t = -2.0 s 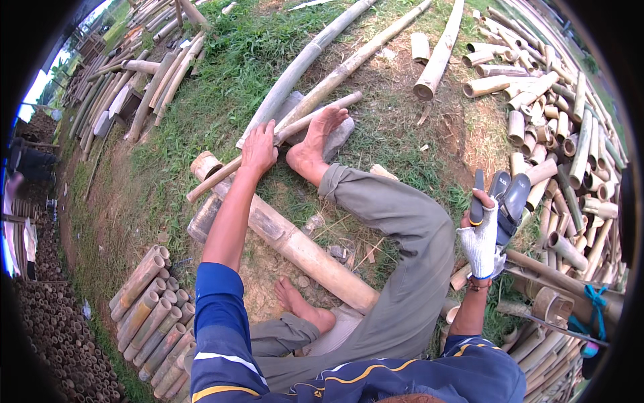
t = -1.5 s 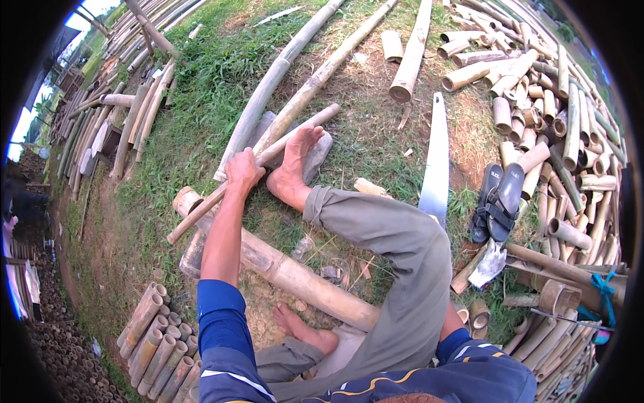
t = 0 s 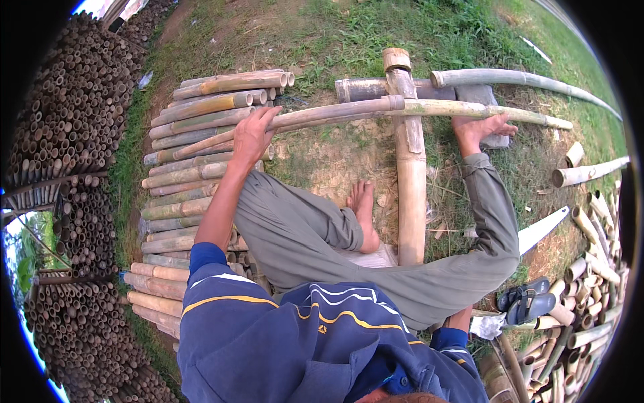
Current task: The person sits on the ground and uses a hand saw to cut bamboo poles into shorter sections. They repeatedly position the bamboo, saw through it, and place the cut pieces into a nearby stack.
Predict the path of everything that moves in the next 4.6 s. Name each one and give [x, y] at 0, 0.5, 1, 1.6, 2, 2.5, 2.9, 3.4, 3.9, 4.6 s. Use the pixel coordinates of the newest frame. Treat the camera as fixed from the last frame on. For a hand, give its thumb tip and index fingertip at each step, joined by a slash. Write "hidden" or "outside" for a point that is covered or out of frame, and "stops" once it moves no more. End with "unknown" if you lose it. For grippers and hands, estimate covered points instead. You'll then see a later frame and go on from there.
short thin brown stick: [287, 121] [329, 71] [351, 126] [354, 115] [360, 108] [353, 117] [309, 115] [294, 109] [304, 104] [293, 91]
long yellowish bamboo pole: [413, 107] [409, 109] [409, 109] [409, 109] [442, 106] [445, 109] [421, 108] [377, 108] stops
left hand: [277, 130]/[281, 108] [353, 66]/[349, 65] [344, 119]/[356, 118] [346, 121]/[356, 126] [351, 122]/[346, 98] [350, 133]/[352, 107] [293, 134]/[296, 108] [306, 129]/[293, 102] [309, 124]/[291, 100] [299, 101]/[286, 85]
right hand: [498, 219]/[506, 207] [519, 216]/[536, 199] [405, 144]/[390, 121] [405, 123]/[388, 105] [401, 114]/[387, 97] [409, 121]/[400, 105] [373, 113]/[365, 103] [385, 107]/[381, 98] [407, 107]/[403, 92] [404, 162]/[409, 142]

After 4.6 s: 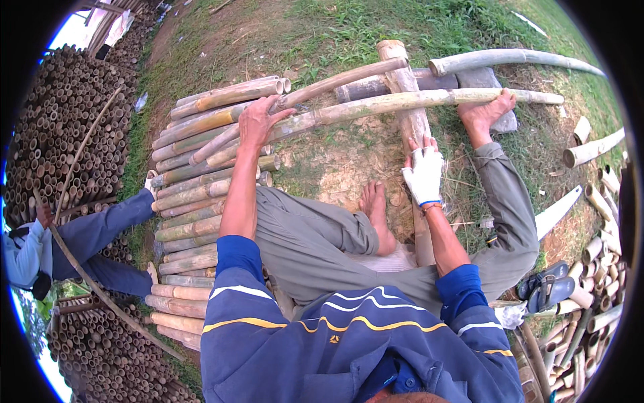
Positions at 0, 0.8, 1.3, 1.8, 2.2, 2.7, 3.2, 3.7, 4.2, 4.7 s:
short thin brown stick: [287, 102] [345, 103] [364, 102] [368, 112] [369, 118] [363, 118] [355, 123] [350, 113] [360, 105] [290, 119]
long yellowish bamboo pole: [372, 105] [412, 102] [427, 101] [427, 104] [429, 103] [414, 108] [401, 114] [382, 116] [415, 104] [390, 100]
left hand: [295, 112]/[279, 97] [361, 114]/[336, 103] [366, 113]/[342, 96] [371, 121]/[347, 107] [375, 126]/[355, 113] [377, 132]/[359, 113] [382, 137]/[364, 111] [379, 129]/[367, 107] [367, 128]/[360, 96] [290, 134]/[286, 110]

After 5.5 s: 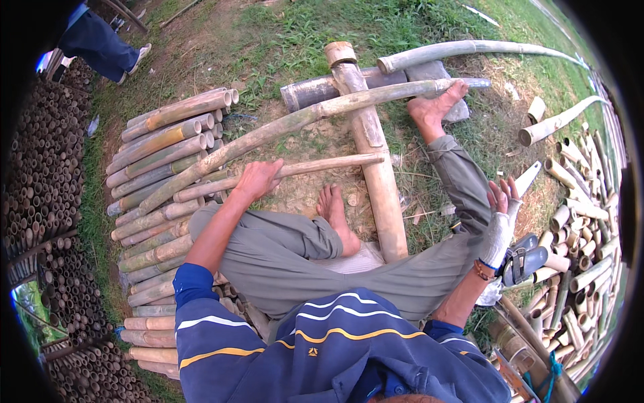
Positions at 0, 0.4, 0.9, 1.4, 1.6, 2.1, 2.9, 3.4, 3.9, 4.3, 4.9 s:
hand saw with black and orange handle: [524, 181] [524, 181] [524, 181] [524, 181] [517, 214] [444, 134] [367, 120] [380, 127] [356, 88] [382, 158] [372, 130]
short thin brown stick: [277, 172] [290, 187] [293, 192] [302, 194] stops
long yellowish bamboo pole: [302, 118] [302, 118] [302, 118] [320, 113] [305, 116] [306, 117] [308, 109] [311, 105] [313, 106] [304, 109] [310, 110]
left hand: [281, 184]/[274, 170] [289, 199]/[285, 184] [290, 212]/[291, 186] [337, 121]/[333, 93] [336, 119]/[327, 103] [328, 118]/[324, 105] [329, 117]/[323, 97] [326, 119]/[320, 100] [329, 115]/[322, 100] [323, 118]/[316, 106] [331, 119]/[317, 103]
right hand: [500, 193]/[504, 180] [466, 199]/[474, 197] [435, 151]/[444, 148] [449, 189]/[456, 185] [500, 234]/[506, 231] [460, 196]/[468, 183] [374, 181]/[384, 151] [381, 192]/[391, 157] [360, 140]/[371, 115] [399, 246]/[406, 217] [375, 193]/[384, 171]

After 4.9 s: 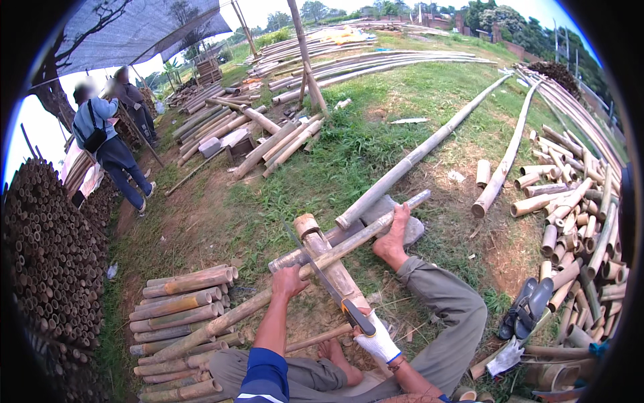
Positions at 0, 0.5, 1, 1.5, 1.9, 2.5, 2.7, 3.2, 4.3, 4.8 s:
hand saw with black and orange handle: [330, 286] [337, 297] [332, 297] [328, 298] [334, 299] stops

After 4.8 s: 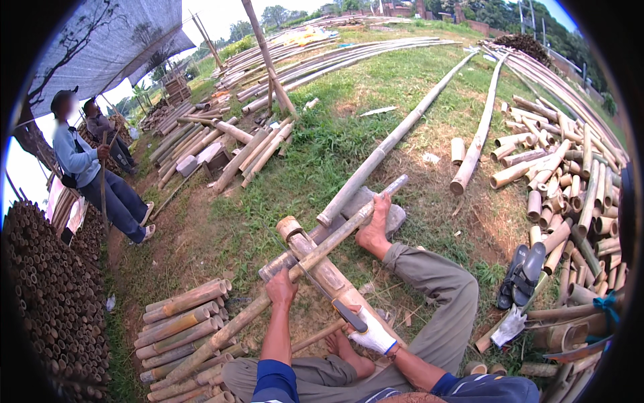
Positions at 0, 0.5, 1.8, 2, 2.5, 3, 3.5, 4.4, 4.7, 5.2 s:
hand saw with black and orange handle: [326, 293] [325, 293] [327, 313] [349, 311] [312, 296] [322, 301] [310, 273] [335, 317] [302, 271] [323, 299]
right hand: [347, 331]/[346, 311] [347, 330]/[346, 309] [353, 355]/[354, 330] [367, 359]/[370, 332] [336, 331]/[339, 306] [342, 343]/[345, 319] [327, 316]/[328, 291] [361, 359]/[360, 334] [319, 304]/[320, 282] [339, 339]/[341, 311]

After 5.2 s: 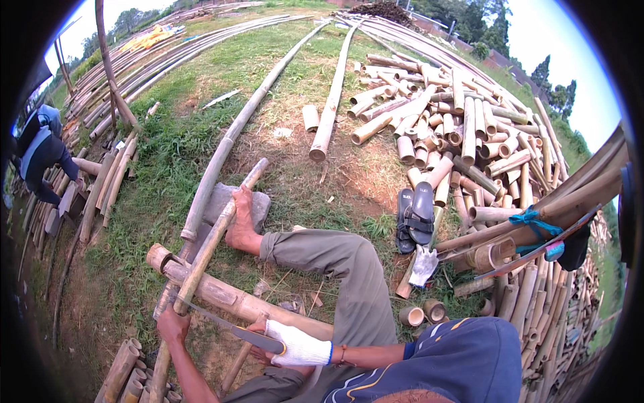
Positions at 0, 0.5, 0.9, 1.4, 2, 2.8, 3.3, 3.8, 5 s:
hand saw with black and orange handle: [223, 323] [251, 338] [204, 317] [200, 314] [182, 297] [192, 306] [184, 291] [216, 322] [256, 329]
right hand: [263, 355]/[247, 327] [300, 369]/[283, 343] [238, 346]/[224, 322] [241, 343]/[226, 318] [222, 322]/[207, 299] [232, 329]/[219, 310] [212, 317]/[202, 296] [261, 345]/[245, 323] [303, 352]/[284, 332]

